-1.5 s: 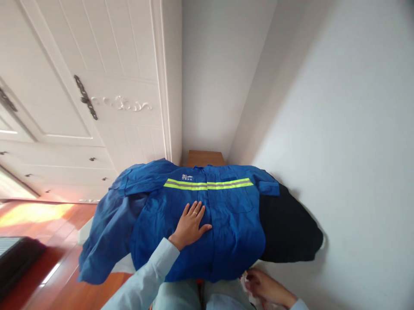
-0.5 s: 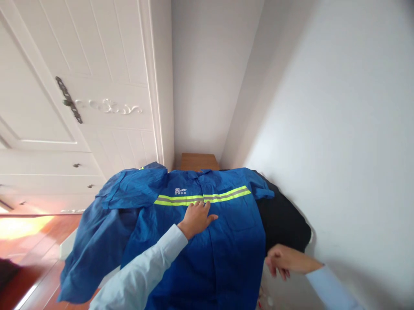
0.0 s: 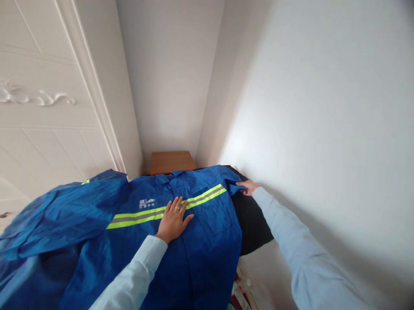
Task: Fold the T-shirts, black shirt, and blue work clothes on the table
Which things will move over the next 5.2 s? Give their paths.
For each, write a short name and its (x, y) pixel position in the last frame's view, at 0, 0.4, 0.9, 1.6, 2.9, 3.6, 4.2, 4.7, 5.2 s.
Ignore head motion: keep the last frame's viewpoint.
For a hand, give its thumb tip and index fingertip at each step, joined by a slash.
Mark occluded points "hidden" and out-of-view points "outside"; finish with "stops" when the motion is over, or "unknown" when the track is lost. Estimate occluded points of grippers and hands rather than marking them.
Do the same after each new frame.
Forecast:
left hand: (192, 215)/(187, 202) (192, 215)/(187, 201) (192, 215)/(187, 202) (190, 212)/(185, 199) (192, 214)/(188, 203) (193, 216)/(188, 204) (75, 202)/(56, 199) (123, 196)/(121, 181) (151, 226)/(143, 210)

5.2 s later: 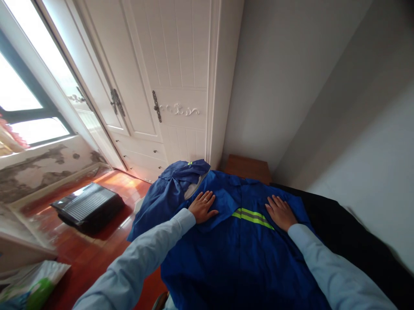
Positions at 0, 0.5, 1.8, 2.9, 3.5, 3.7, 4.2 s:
bright blue short-sleeved work shirt: (238, 248) (233, 257) stops
left hand: (218, 212)/(216, 196) (219, 212)/(218, 196) (215, 238)/(212, 219) (260, 234)/(256, 212) (268, 244)/(265, 224) (266, 241)/(265, 225) (262, 244)/(263, 227)
right hand: (269, 206)/(268, 198) (199, 185)/(201, 176) (264, 222)/(269, 202) (273, 204)/(278, 192) (271, 204)/(275, 197) (270, 204)/(275, 197) (263, 282)/(254, 259)

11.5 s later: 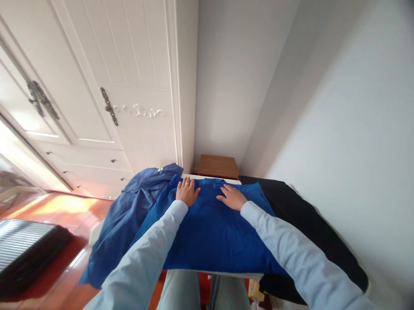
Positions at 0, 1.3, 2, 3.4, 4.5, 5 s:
bright blue short-sleeved work shirt: (215, 226) (215, 226) (215, 226) (216, 234) (231, 236) (311, 285)
left hand: (198, 189)/(193, 181) (210, 203)/(209, 191) (211, 206)/(212, 196) (206, 266)/(201, 270) (165, 226)/(163, 217) (229, 187)/(229, 181)
right hand: (215, 196)/(219, 188) (231, 193)/(234, 185) (206, 227)/(208, 208) (277, 225)/(272, 231) (278, 199)/(276, 204) outside

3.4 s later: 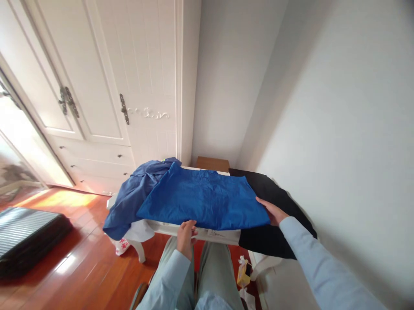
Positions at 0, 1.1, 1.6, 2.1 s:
bright blue short-sleeved work shirt: (206, 200) (215, 193) (261, 213) (259, 204)
left hand: (197, 218)/(194, 224) (169, 187)/(168, 184) (216, 165)/(216, 161) unknown
right hand: (254, 197)/(250, 203) (251, 174)/(251, 179) (319, 234)/(317, 245) (304, 231)/(301, 233)

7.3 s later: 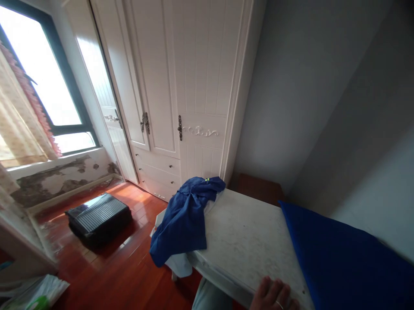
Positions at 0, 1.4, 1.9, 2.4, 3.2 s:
darker blue work jacket: (184, 215) (190, 214) (208, 232) (231, 255) (242, 267)
left hand: outside/(297, 306) (190, 208)/(190, 208) (271, 276)/(268, 289) (219, 233)/(220, 225) (188, 190)/(188, 191)

